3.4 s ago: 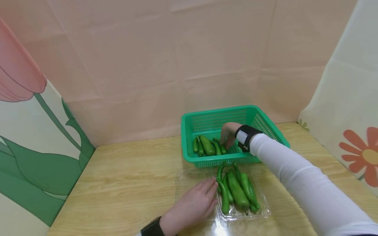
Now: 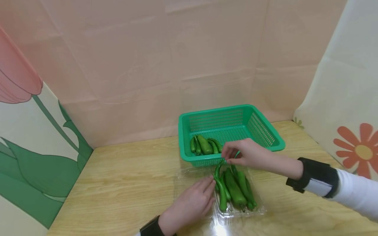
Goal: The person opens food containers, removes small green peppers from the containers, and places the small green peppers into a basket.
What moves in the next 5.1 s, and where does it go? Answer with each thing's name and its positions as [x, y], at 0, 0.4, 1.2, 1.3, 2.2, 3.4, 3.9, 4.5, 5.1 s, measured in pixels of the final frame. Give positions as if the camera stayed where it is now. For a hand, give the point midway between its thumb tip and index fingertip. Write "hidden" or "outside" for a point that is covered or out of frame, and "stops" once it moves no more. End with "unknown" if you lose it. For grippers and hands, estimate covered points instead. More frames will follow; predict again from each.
slender curved green pepper: [244, 186] [244, 186] [244, 187] [243, 187] [245, 188] [245, 188] [244, 186] [236, 182] [228, 168]
right hand: [235, 161] [241, 175] [246, 185] [247, 184] [252, 185] [253, 186] [254, 185] [249, 182] [243, 172]

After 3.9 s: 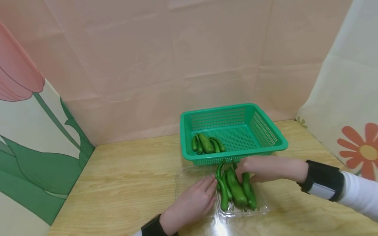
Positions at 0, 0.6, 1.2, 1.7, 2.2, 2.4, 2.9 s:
slender curved green pepper: [246, 186] [238, 181] [230, 167] [226, 155] [224, 142] [222, 137] [219, 127]
right hand: [256, 185] [251, 182] [246, 172] [239, 158] [235, 145] [234, 140] [229, 131]

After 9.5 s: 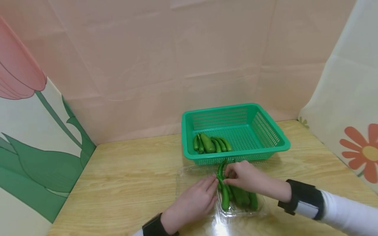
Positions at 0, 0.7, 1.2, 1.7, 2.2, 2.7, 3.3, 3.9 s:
long wavy green pepper: [225, 193] [225, 194] [225, 193] [224, 188] [226, 185] [228, 177] [232, 159] [230, 147]
right hand: [234, 181] [233, 187] [233, 186] [233, 182] [233, 179] [237, 169] [240, 154] [239, 141]

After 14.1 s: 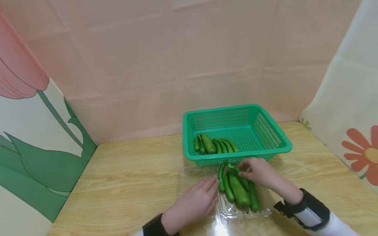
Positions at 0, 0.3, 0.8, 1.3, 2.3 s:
short slim green pepper: [242, 177] [241, 176] [241, 175] [241, 171] [241, 146]
right hand: [248, 173] [246, 172] [246, 168] [247, 164] [247, 140]

